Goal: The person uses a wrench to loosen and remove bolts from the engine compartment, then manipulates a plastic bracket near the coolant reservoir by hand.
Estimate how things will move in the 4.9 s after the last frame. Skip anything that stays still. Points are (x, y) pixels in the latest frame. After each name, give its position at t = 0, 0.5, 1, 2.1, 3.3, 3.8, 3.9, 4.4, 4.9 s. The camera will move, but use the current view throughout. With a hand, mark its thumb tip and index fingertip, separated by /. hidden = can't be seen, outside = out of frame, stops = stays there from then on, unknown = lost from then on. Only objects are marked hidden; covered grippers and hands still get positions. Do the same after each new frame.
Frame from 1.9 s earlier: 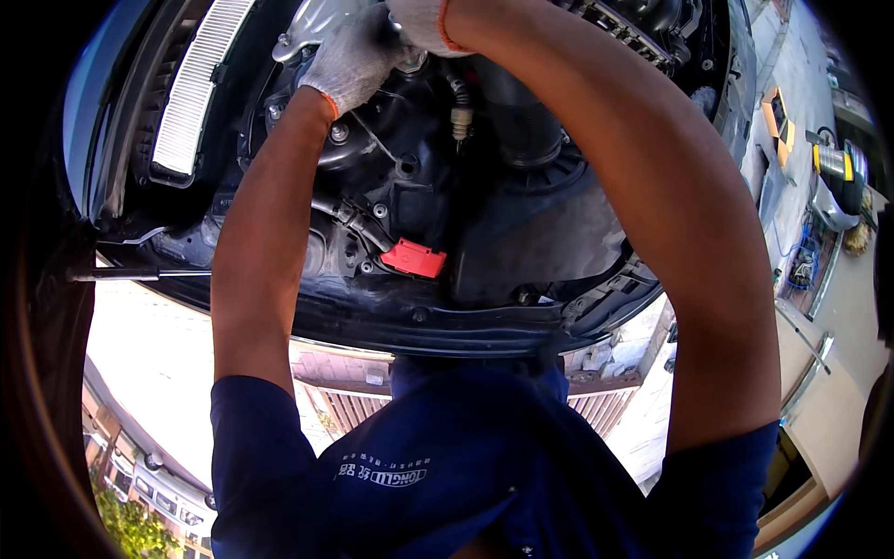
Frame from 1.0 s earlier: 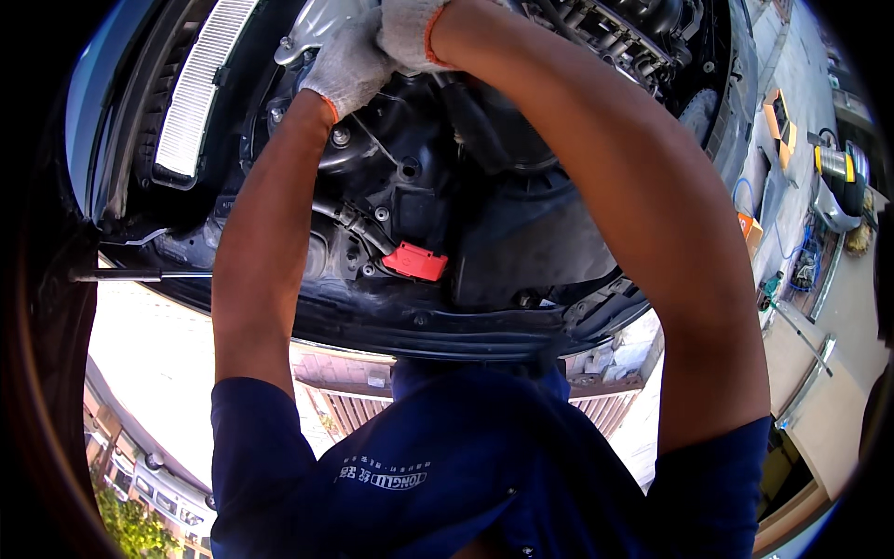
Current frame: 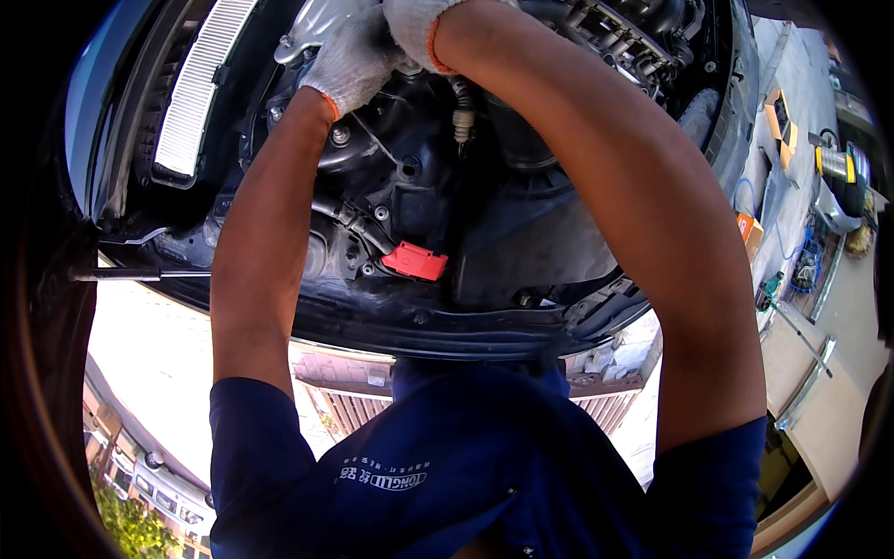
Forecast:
chrome ratchet wrench: hidden hidden hidden hidden (397, 85) (437, 89) (411, 103) (470, 47) (462, 79)
left hand: (389, 53)/(384, 34) (397, 55)/(389, 35) (384, 61)/(377, 36) (395, 49)/(397, 21) (405, 52)/(401, 23) (409, 66)/(402, 33) (418, 67)/(408, 30) (411, 60)/(402, 38) (413, 69)/(413, 37)
right hand: (431, 54)/(418, 37) (433, 58)/(424, 40) (396, 56)/(385, 38) (406, 61)/(397, 41) (370, 106)/(369, 123) (425, 118)/(436, 139) (373, 129)/(378, 141) (502, 74)/(502, 76) (460, 107)/(474, 136)

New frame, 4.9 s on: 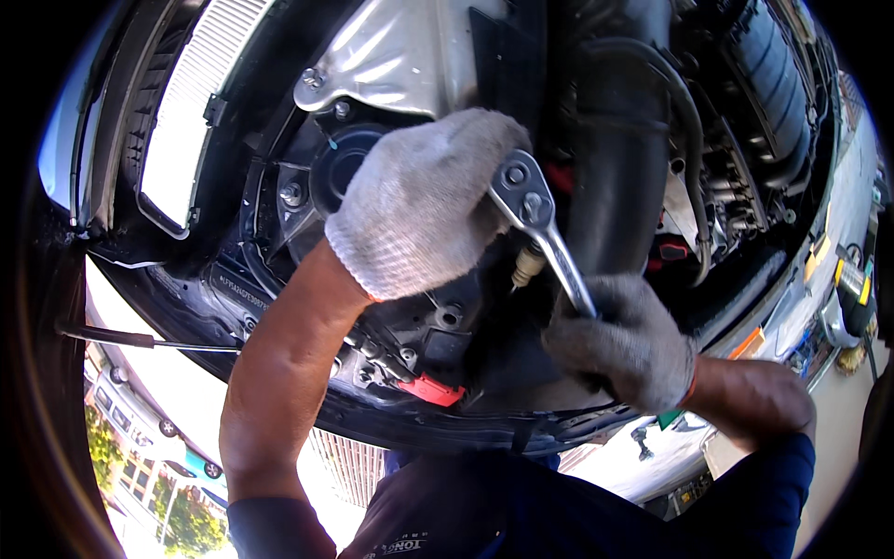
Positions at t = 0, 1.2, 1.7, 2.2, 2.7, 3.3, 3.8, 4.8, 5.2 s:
chrome ratchet wrench: (564, 268) (479, 200) (564, 342) (555, 348) (540, 334) (540, 335) (559, 355) stops
long chrome socket: hidden (392, 148) (523, 304) (532, 330) (517, 317) (513, 318) (527, 326) stops
left hand: (499, 189)/(518, 152) (335, 54)/(313, 51) (338, 50)/(322, 45) (316, 37)/(302, 35) (319, 24)/(298, 22) (329, 18)/(312, 1) (337, 35)/(307, 37) (339, 51)/(321, 44) (338, 55)/(317, 45)
right hand: (549, 330)/(548, 351) (451, 246)/(458, 227) (545, 349)/(534, 358) (540, 365)/(528, 358) (526, 354)/(517, 342) (534, 359)/(524, 352) (539, 365)/(535, 370) (544, 362)/(541, 371) (543, 365)/(541, 372)

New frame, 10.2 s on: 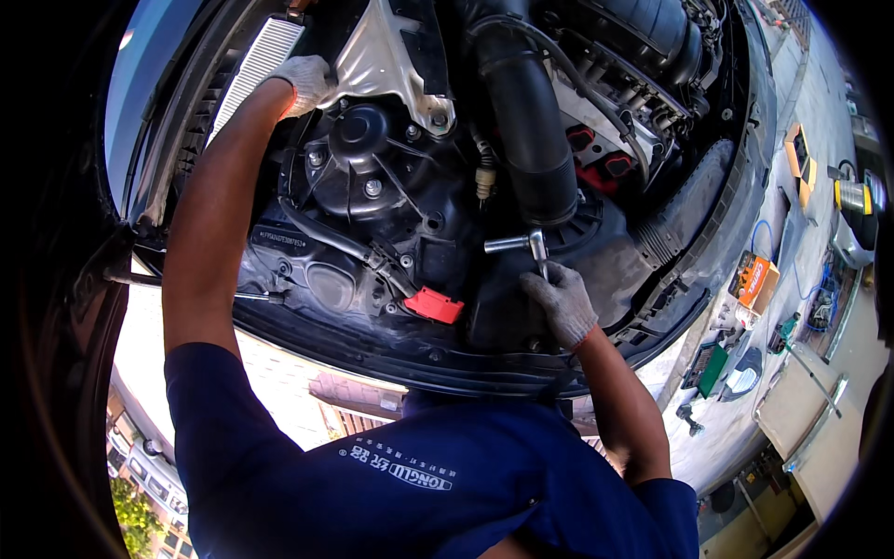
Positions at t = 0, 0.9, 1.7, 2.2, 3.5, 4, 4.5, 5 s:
chrome ratchet wrench: (542, 266) (542, 266) (333, 65) (340, 94) (353, 61) (343, 66) (362, 59) (310, 205)
long chrome socket: (504, 245) (505, 247) (319, 90) hidden (322, 86) (319, 88) (324, 81) (488, 249)
left hand: (336, 88)/(322, 86) (329, 92)/(327, 89) (309, 51)/(324, 66) (311, 60)/(324, 56) (301, 63)/(320, 65) (303, 66)/(314, 62) (312, 46)/(329, 51) (261, 139)/(288, 120)
right hand: (524, 277)/(528, 288) (524, 279)/(527, 287) (355, 88)/(360, 84) (344, 149)/(355, 142) (343, 104)/(374, 100) (371, 126)/(368, 117) (388, 101)/(389, 97) (337, 257)/(332, 198)

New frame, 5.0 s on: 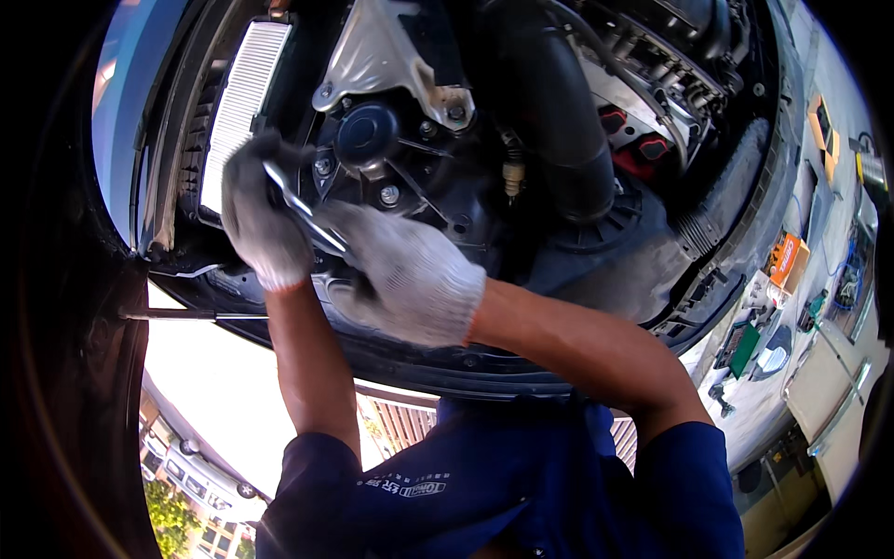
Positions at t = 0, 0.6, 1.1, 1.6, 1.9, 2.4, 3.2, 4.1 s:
chrome ratchet wrench: (316, 226) hidden hidden hidden hidden hidden hidden (788, 38)
long chrome socket: (517, 252) (644, 384) (614, 442) (712, 388) (729, 354) hidden hidden hidden
left hand: (251, 162)/(279, 135) (557, 411)/(574, 398) (659, 398)/(666, 386) (754, 384)/(757, 368) (766, 320)/(762, 305) (821, 117)/(808, 96) (767, 62)/(746, 53) (776, 21)/(780, 37)
right hand: (352, 281)/(340, 215) (627, 411)/(632, 400) (613, 438)/(612, 440) (709, 390)/(709, 387) (734, 352)/(726, 354) (811, 280)/(807, 283) (849, 146)/(848, 149) unknown

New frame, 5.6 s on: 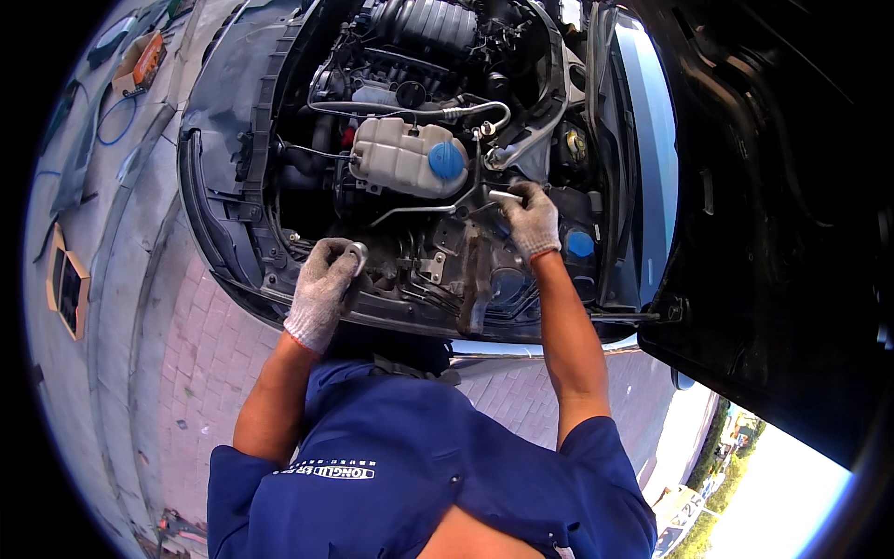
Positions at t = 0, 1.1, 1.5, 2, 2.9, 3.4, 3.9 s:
chrome ratchet wrench: (352, 268) (278, 294) stops
left hand: (353, 251)/(357, 253) (288, 282)/(293, 281) stops
right hand: (498, 202)/(505, 193) (507, 153)/(522, 155) (514, 156)/(523, 153) (505, 150)/(526, 158) (513, 156)/(529, 158) (506, 151)/(523, 158) (500, 147)/(515, 154)

